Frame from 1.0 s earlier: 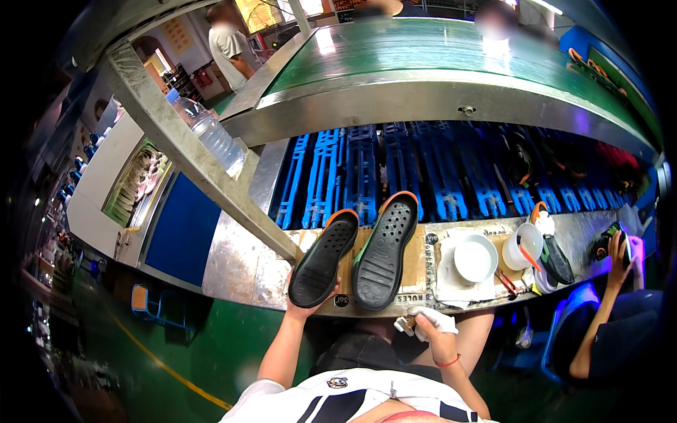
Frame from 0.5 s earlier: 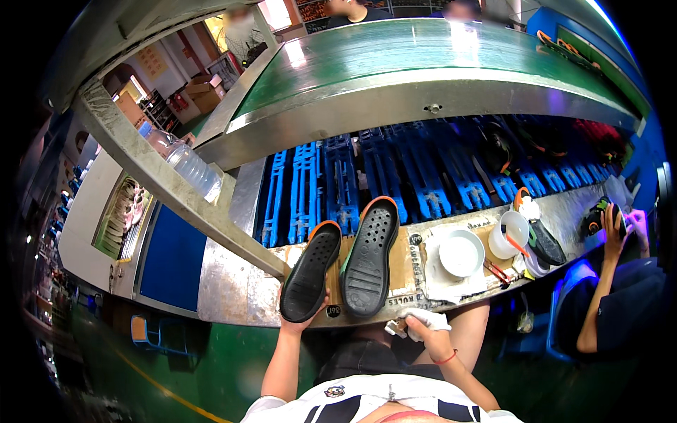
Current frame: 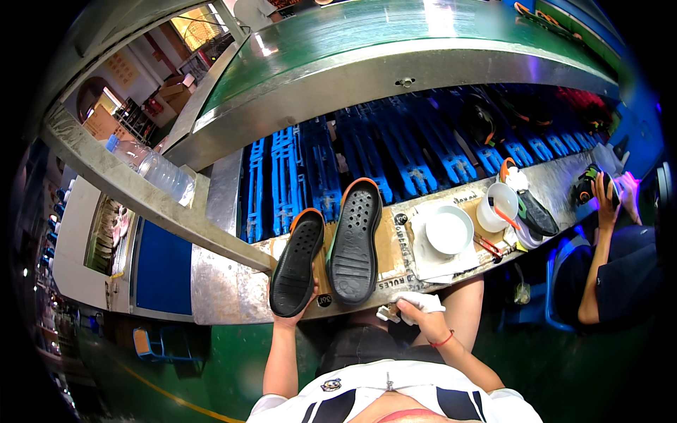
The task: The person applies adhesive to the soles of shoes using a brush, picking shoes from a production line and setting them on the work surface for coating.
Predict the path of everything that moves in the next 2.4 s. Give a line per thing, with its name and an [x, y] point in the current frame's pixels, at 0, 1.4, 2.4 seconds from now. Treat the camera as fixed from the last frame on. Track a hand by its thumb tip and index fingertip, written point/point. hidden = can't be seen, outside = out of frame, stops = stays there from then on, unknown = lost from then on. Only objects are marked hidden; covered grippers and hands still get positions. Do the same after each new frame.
black shoe sole with orange toe and green side: [296, 263] [296, 265] [364, 231]
white wiping cloth: [416, 305] [464, 224] [450, 251]
left hand: [268, 277]/[301, 262] [257, 286]/[295, 259] [364, 290]/[350, 228]
right hand: [399, 303]/[391, 301] [441, 226]/[439, 224] [422, 258]/[418, 253]

